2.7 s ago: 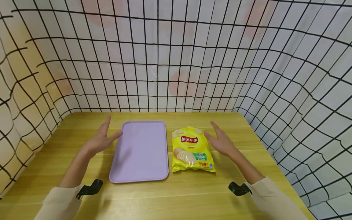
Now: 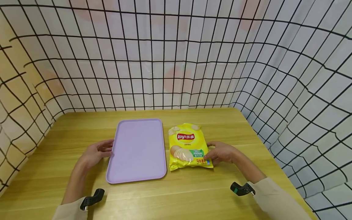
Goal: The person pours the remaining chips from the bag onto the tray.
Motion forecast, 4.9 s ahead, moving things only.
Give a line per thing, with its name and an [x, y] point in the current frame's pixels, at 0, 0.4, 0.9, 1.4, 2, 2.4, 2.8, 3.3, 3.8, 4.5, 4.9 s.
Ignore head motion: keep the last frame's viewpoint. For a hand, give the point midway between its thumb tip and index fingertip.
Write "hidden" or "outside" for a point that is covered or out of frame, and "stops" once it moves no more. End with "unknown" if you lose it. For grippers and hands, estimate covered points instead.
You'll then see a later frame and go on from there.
yellow Lay's chip bag: [189, 147] [186, 146] [186, 145] [186, 144] [186, 144] [184, 143] [184, 141] [186, 133] [185, 124] [174, 116] [169, 116]
right hand: [206, 151] [205, 148] [205, 146] [205, 144] [203, 148] [203, 146] [203, 143] [205, 138] [204, 131] [197, 121] [190, 118]

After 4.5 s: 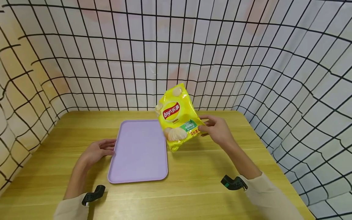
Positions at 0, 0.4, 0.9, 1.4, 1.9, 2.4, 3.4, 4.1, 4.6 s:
yellow Lay's chip bag: [178, 117] [173, 117] [170, 116] [165, 119] [163, 121] [158, 123] [156, 124] [155, 125] [153, 124]
right hand: [200, 123] [194, 120] [191, 118] [187, 117] [182, 115] [178, 113] [171, 111] stops

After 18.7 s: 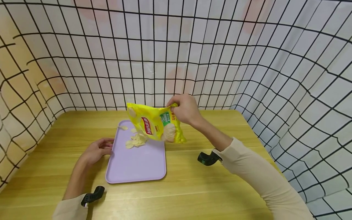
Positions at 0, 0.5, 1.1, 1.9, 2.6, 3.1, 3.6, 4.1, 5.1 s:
yellow Lay's chip bag: [156, 123] [156, 123] [155, 123] [153, 121] [156, 121] [157, 120] [151, 122] [151, 121] [150, 119]
right hand: [173, 108] [172, 107] [172, 107] [165, 105] [162, 101] [160, 97] [156, 97] [158, 96] [155, 95]

